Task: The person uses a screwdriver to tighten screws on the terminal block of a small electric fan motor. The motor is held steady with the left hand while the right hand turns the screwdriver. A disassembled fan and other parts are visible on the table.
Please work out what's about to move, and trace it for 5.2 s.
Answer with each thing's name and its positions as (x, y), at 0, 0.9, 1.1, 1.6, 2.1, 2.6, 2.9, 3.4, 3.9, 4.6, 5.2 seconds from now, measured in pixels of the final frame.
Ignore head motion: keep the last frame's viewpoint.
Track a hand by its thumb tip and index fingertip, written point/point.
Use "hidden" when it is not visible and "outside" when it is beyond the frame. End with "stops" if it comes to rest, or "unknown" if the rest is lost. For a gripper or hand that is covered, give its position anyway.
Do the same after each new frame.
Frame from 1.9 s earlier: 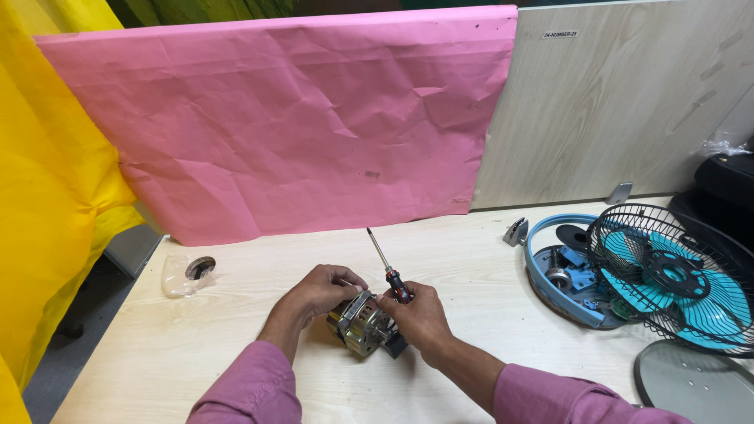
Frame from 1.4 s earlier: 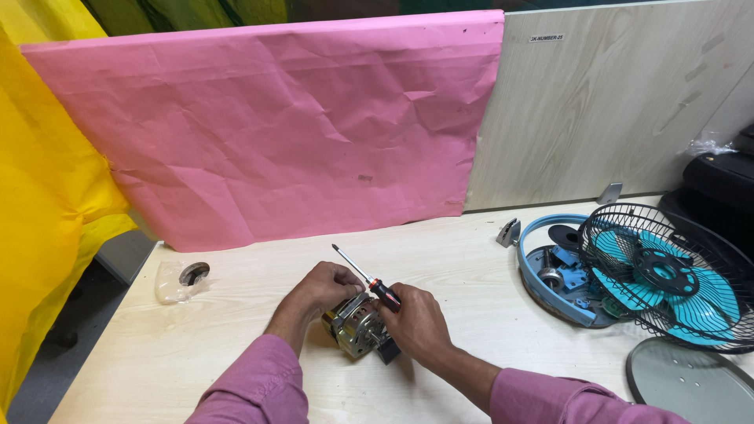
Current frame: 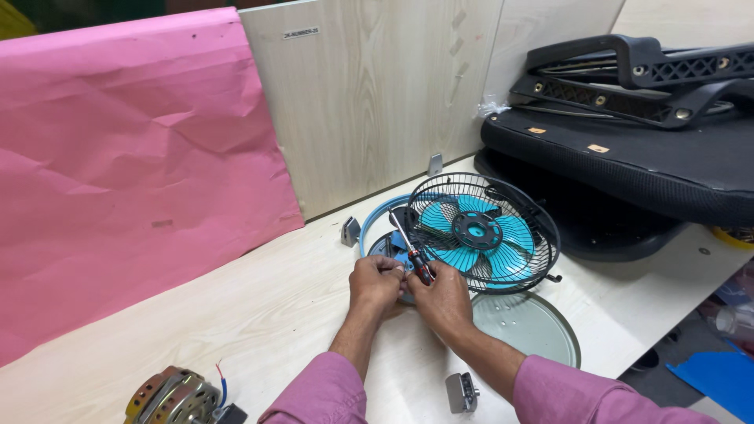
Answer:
small metal fan motor: (174, 400) (363, 372) (377, 359) (351, 362) (333, 365) (338, 348) (335, 329) (326, 344) (334, 345) (339, 345) (335, 337)
red and black screwdriver: (413, 253) (421, 333) (422, 336) (425, 339) (407, 353) (422, 339) (409, 337) (389, 365) (399, 384) (387, 367) (383, 357)
left hand: (400, 267)/(402, 267) (379, 334)/(347, 343) (394, 323)/(364, 334) (350, 319)/(331, 339) (341, 295)/(318, 303) (362, 343)/(339, 287) (341, 340)/(311, 291) (325, 320)/(308, 302) (327, 309)/(334, 301) (350, 356)/(334, 313) (356, 350)/(335, 313)
right hand: (409, 274)/(417, 284) (415, 357)/(423, 373) (414, 359)/(423, 378) (418, 363)/(428, 379) (398, 379)/(410, 392) (412, 365)/(421, 379) (400, 363)/(409, 377) (395, 378)/(399, 402) (405, 393)/(422, 409) (390, 370)/(395, 402) (402, 352)/(386, 385)

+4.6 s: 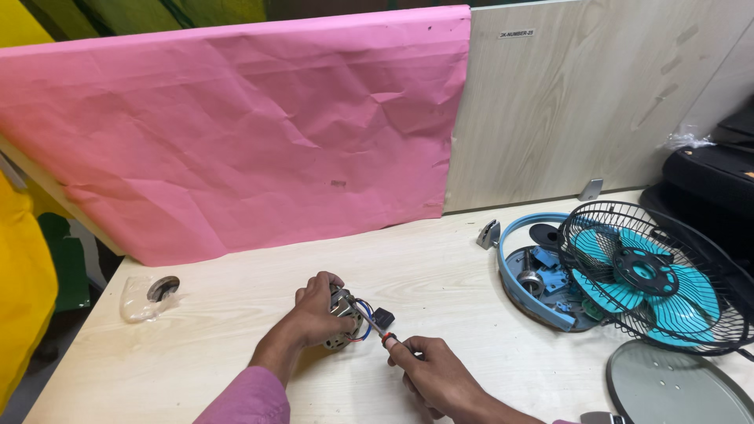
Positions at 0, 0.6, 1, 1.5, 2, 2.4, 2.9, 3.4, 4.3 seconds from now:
small metal fan motor: (342, 318) (338, 309) (338, 307) (336, 304) (335, 303) (335, 302) (338, 302) (335, 301) (317, 285)
red and black screwdriver: (388, 339) (385, 330) (383, 328) (385, 322) (387, 317) (386, 319) (385, 319) (382, 318) (362, 291)
left hand: (353, 330)/(339, 289) (359, 324)/(340, 288) (362, 326)/(343, 290) (359, 323)/(336, 283) (360, 320)/(329, 279) (361, 317)/(328, 279) (360, 315)/(332, 278) (360, 312)/(329, 278) (335, 295)/(307, 267)
right hand: (391, 342)/(395, 373) (403, 326)/(386, 356) (401, 320)/(385, 343) (411, 305)/(399, 344) (406, 291)/(406, 333) (398, 331)/(410, 338) (404, 313)/(400, 332) (409, 308)/(405, 335) (376, 281)/(375, 302)

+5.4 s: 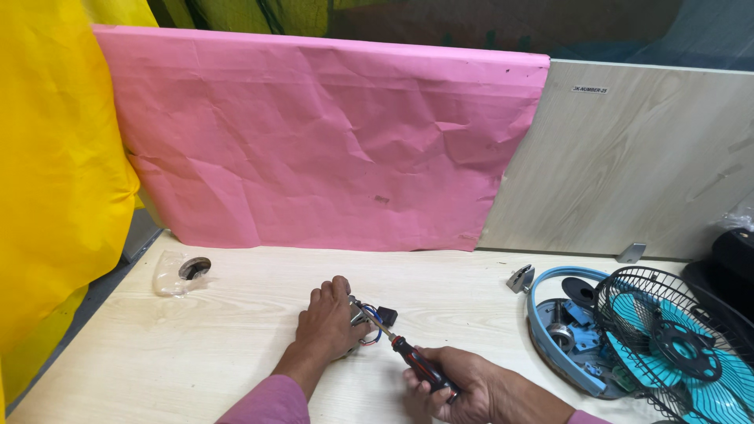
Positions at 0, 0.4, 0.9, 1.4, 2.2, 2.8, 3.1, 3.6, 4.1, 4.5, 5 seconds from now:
right hand: (415, 346)/(404, 372) (438, 343)/(420, 370) (424, 349)/(410, 378) (427, 350)/(419, 376) (426, 355)/(412, 383) (430, 352)/(417, 376) (421, 356)/(418, 378) (433, 351)/(421, 382) (429, 357)/(412, 386) (426, 359)/(408, 387) (426, 367)/(418, 383)

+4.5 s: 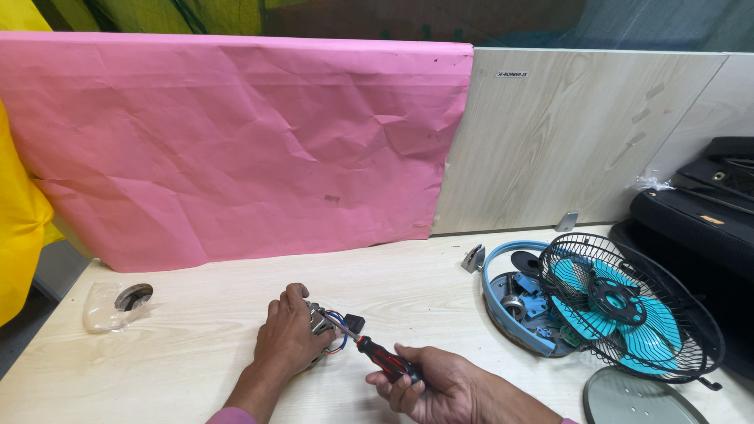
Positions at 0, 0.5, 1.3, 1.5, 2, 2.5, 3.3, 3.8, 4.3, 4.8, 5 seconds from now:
red and black screwdriver: (365, 344) (365, 348) (366, 346) (364, 346) (369, 342) (373, 334) (377, 331) (366, 350) (382, 343) (367, 344) (369, 348)
right hand: (388, 346)/(374, 376) (389, 354)/(383, 371) (394, 353)/(389, 370) (387, 353)/(373, 379) (393, 344)/(387, 362) (408, 330)/(400, 353) (401, 334)/(402, 344) (395, 361)/(387, 368) (400, 342)/(397, 384) (385, 342)/(381, 383) (388, 346)/(384, 386)

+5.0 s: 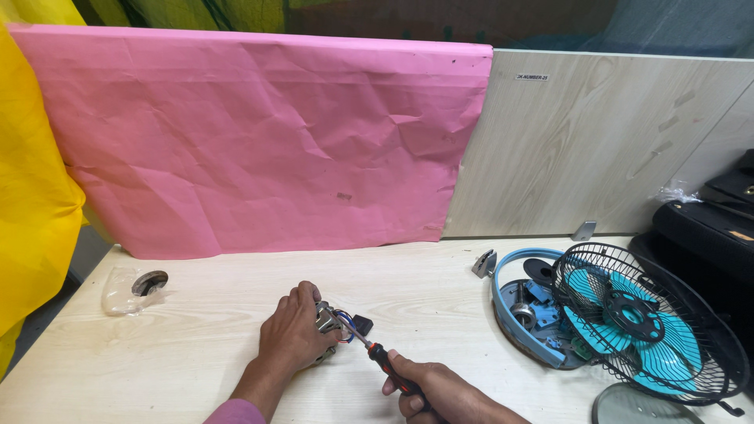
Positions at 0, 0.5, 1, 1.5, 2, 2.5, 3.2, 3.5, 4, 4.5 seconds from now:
right hand: (396, 350)/(390, 391) (395, 350)/(389, 388) (406, 349)/(389, 388) (405, 336)/(387, 370) (393, 345)/(387, 367) (398, 349)/(392, 375) (401, 348)/(407, 379) stops

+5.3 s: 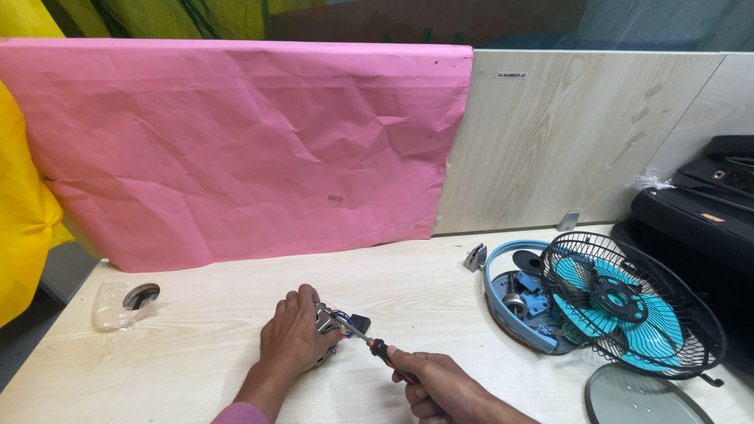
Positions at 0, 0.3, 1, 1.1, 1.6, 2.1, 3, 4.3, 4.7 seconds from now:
right hand: (394, 348)/(398, 378) (396, 349)/(399, 379) (398, 336)/(395, 368) (403, 333)/(390, 371) (391, 344)/(389, 371) (396, 335)/(397, 355) (375, 349)/(388, 371) (388, 350)/(375, 387) (403, 320)/(402, 359)

